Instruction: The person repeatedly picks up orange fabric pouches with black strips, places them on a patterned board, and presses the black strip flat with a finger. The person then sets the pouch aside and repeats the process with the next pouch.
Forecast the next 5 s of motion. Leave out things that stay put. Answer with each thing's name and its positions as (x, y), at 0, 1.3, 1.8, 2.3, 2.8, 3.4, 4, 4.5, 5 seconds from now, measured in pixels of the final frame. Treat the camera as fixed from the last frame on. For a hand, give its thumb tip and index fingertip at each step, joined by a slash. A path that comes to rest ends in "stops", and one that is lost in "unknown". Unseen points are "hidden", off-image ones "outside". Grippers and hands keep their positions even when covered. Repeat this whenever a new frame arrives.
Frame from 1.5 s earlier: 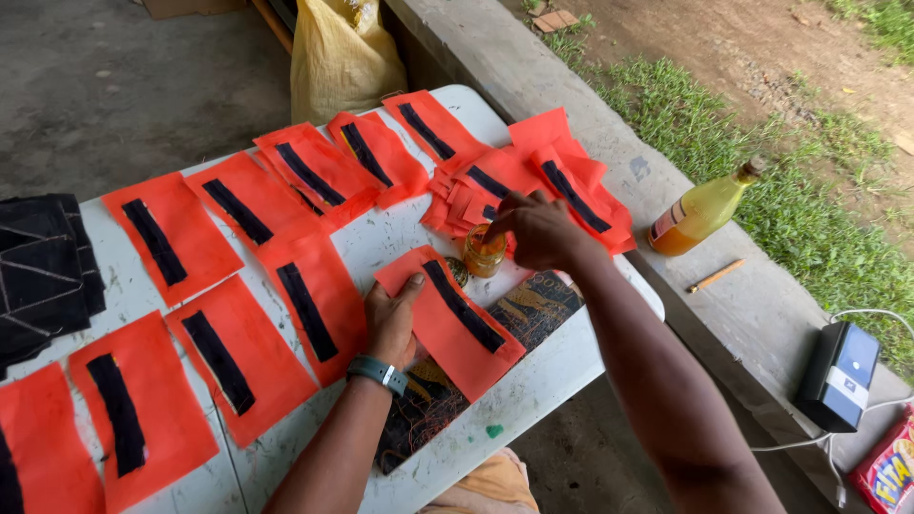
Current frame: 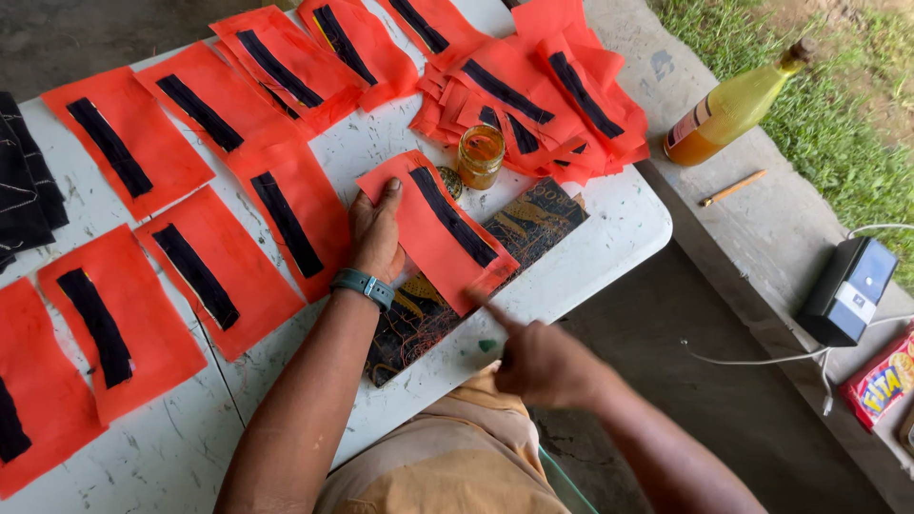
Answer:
orange fabric pouch with black strip: (438, 231) (438, 226) (433, 234) (437, 234) (440, 236) (406, 208) (443, 214) (453, 262) (477, 265)
left hand: (392, 180)/(395, 174) (393, 178)/(395, 172) (395, 184)/(403, 179) (396, 179)/(388, 166) (406, 176)/(394, 139) (395, 161)/(374, 150) (370, 226)/(366, 213) (403, 307)/(379, 271) (422, 304)/(407, 270)
right hand: (507, 364)/(490, 275) (493, 153)/(481, 148) (547, 283)/(508, 262) (494, 366)/(457, 297) (535, 277)/(531, 206) (575, 275)/(573, 216) (551, 226)/(561, 150) (542, 246)/(559, 158) (528, 171)/(487, 155)

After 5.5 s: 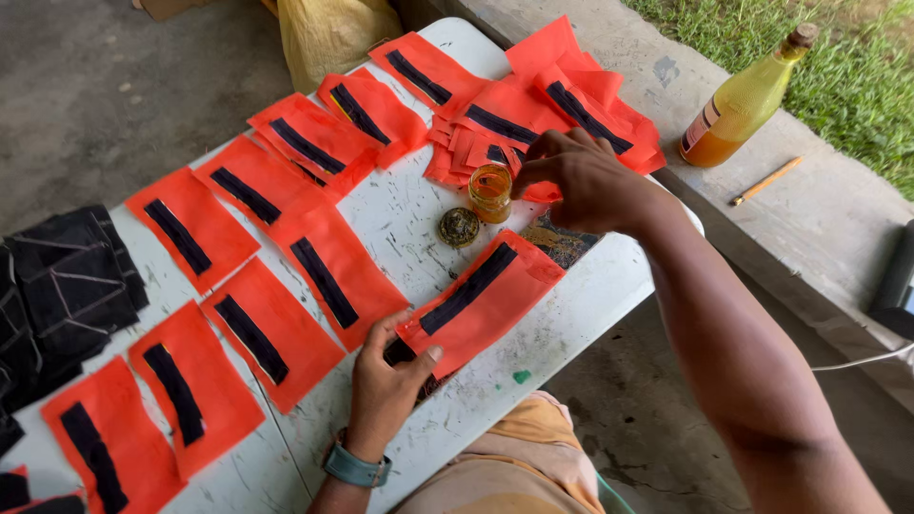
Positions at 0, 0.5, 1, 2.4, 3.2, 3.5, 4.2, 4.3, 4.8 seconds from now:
orange fabric pouch with black strip: (480, 303) (463, 303) (455, 299) (459, 301) (456, 303) (462, 298) (457, 301) (461, 300) (458, 309)
left hand: (435, 345)/(405, 305) (417, 349)/(390, 313) (409, 351)/(378, 311) (401, 346)/(384, 309) (397, 344)/(377, 313) (400, 339)/(373, 303) stops
right hand: (561, 213)/(510, 190) (587, 345)/(557, 256) (554, 363)/(528, 279) (477, 431)/(435, 349) (518, 344)/(486, 309) (509, 185)/(489, 167) (512, 406)/(474, 315) (504, 407)/(461, 324) (562, 321)/(519, 279)

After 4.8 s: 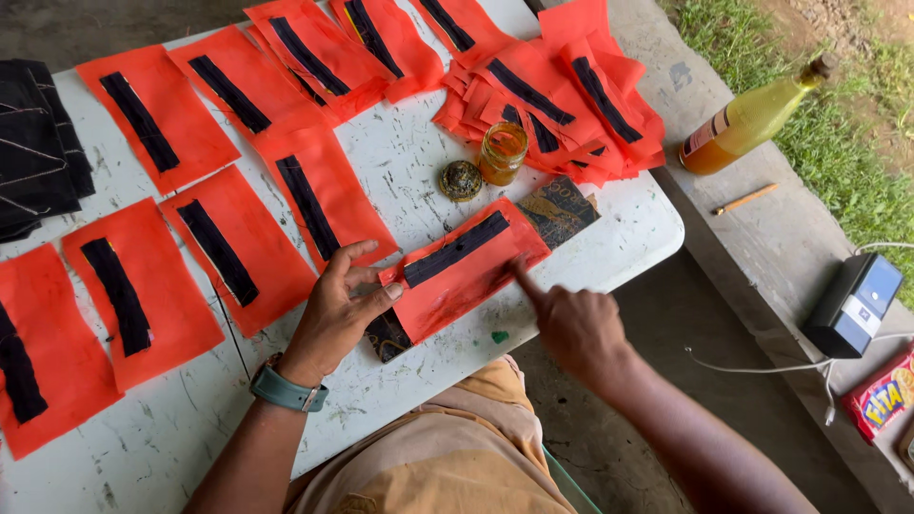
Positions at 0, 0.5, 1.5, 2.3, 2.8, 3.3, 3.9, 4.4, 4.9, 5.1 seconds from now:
orange fabric pouch with black strip: (466, 267) (475, 256) (541, 256) (445, 224) stops
left hand: (399, 288)/(375, 244) (461, 237)/(439, 190) (507, 267)/(503, 262) (419, 196)/(408, 185) (421, 194)/(411, 185) (423, 195)/(413, 187) stops
right hand: (560, 298)/(526, 250) (482, 357)/(435, 303) (547, 147)/(504, 140) (614, 326)/(578, 233) (512, 348)/(495, 266) (523, 326)/(497, 265) (508, 334)/(477, 284) (535, 312)/(505, 257) (512, 335)/(481, 277) (528, 310)/(487, 263)

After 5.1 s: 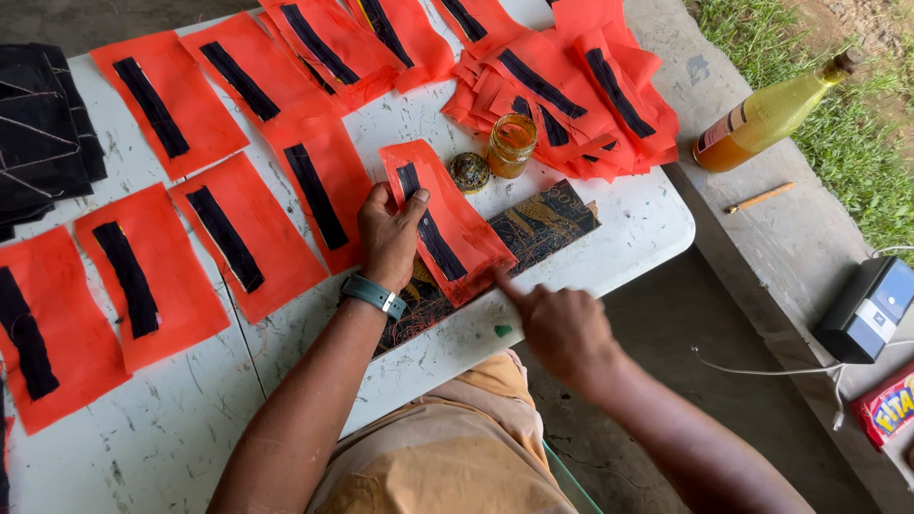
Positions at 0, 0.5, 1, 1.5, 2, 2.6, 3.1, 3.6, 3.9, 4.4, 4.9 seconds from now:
orange fabric pouch with black strip: (447, 221) (450, 224) (451, 223) (456, 245) (495, 254) outside (303, 60) (261, 51) stops
orange fabric pouch with black strip: (626, 91) (626, 91) (626, 91) (626, 91) (626, 91) (626, 91) (626, 91) (626, 91) (626, 91) (645, 76) (570, 143)
left hand: (424, 192)/(418, 192) (425, 193)/(419, 192) (432, 203)/(422, 194) (445, 213)/(436, 201) (479, 240)/(476, 234) (278, 8)/outside (293, 78)/(251, 20) (277, 57)/outside (403, 217)/(384, 141) (477, 310)/(469, 218) (570, 246)/(550, 207)
right hand: (531, 310)/(491, 262) (525, 325)/(484, 278) (498, 360)/(477, 278) (549, 263)/(583, 195) (551, 247)/(587, 192) (573, 247)/(614, 197) (571, 241)/(615, 195) (577, 230)/(628, 185) (617, 152)/(671, 99) (651, 120)/(699, 62) (602, 190)/(649, 120)

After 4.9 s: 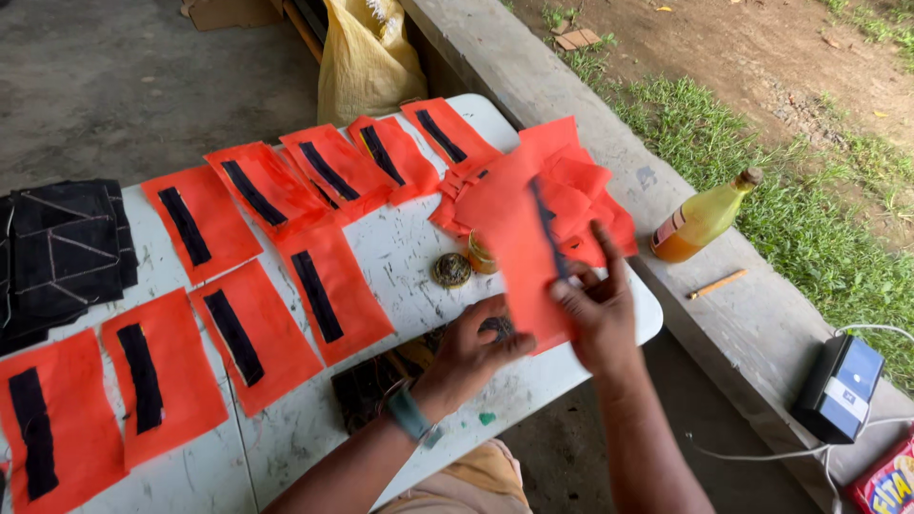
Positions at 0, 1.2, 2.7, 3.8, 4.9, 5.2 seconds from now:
orange fabric pouch with black strip: (526, 250) (512, 346) (469, 346) stops
left hand: (529, 340)/(516, 303) (461, 383)/(466, 349) (438, 411)/(425, 346) (432, 385)/(427, 346) (427, 383)/(419, 347) (426, 391)/(418, 348)
right hand: (557, 289)/(593, 228) (589, 326)/(625, 272) (520, 327)/(549, 268) (519, 329)/(547, 274) (567, 347)/(580, 291) (544, 273)/(508, 238)

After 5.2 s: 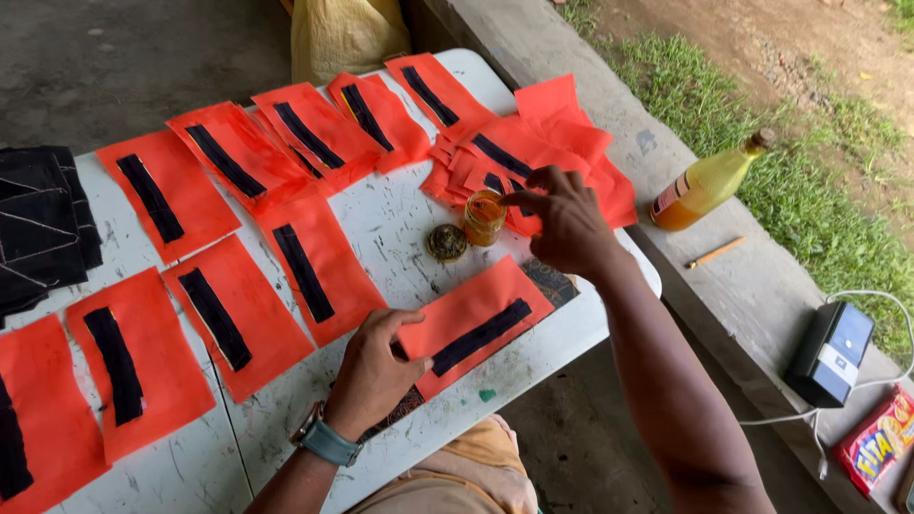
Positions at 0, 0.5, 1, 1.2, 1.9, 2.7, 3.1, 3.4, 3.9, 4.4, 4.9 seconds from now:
left hand: (426, 365)/(415, 321) (424, 356)/(415, 324) (424, 362)/(411, 326) (423, 364)/(411, 328) (417, 357)/(410, 327) (413, 354)/(408, 328) (413, 350)/(406, 325) (412, 349)/(404, 326) (401, 336)/(400, 323) (400, 334)/(398, 318) (406, 339)/(400, 319)
right hand: (546, 241)/(507, 203) (525, 221)/(481, 217) (581, 379)/(553, 299) (566, 381)/(538, 311) (495, 434)/(475, 349) (497, 279)/(497, 248) (501, 225)/(491, 211) (516, 332)/(513, 243) (454, 459)/(432, 376) (470, 423)/(453, 360) (497, 403)/(481, 343)

